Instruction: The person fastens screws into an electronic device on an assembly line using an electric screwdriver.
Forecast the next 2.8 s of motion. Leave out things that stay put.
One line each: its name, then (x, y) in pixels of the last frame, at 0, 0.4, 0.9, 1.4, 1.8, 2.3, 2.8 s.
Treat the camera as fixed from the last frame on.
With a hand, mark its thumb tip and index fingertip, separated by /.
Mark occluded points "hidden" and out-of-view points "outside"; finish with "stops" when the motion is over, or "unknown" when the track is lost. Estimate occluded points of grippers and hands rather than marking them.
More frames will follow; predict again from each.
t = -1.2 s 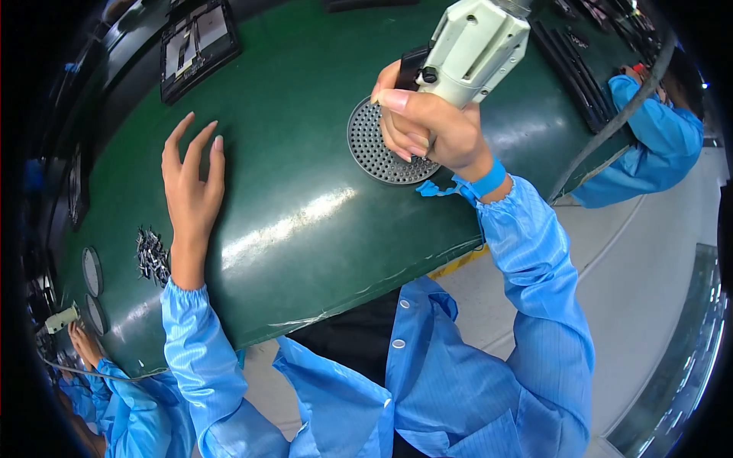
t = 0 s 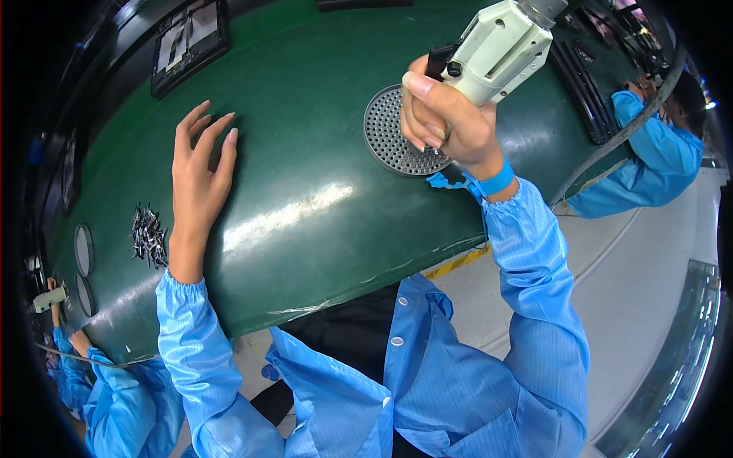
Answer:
pale green electric screwdriver: (486, 62) (478, 61) (488, 23) (455, 30) (493, 32) (507, 26) (506, 26)
black opened tablet device: (364, 3) (364, 3) (364, 3) outside outside (315, 218) (315, 218)
left hand: (234, 136)/(231, 117) (234, 134)/(233, 118) (273, 41)/(262, 26) outside/(303, 7) outside/(276, 5) (265, 275)/(235, 255) (153, 243)/(145, 250)
right hand: (415, 80)/(395, 80) (403, 87)/(390, 79) (413, 39)/(384, 32) (402, 44)/(397, 35) (425, 43)/(420, 32) (447, 34)/(425, 26) (449, 36)/(422, 27)

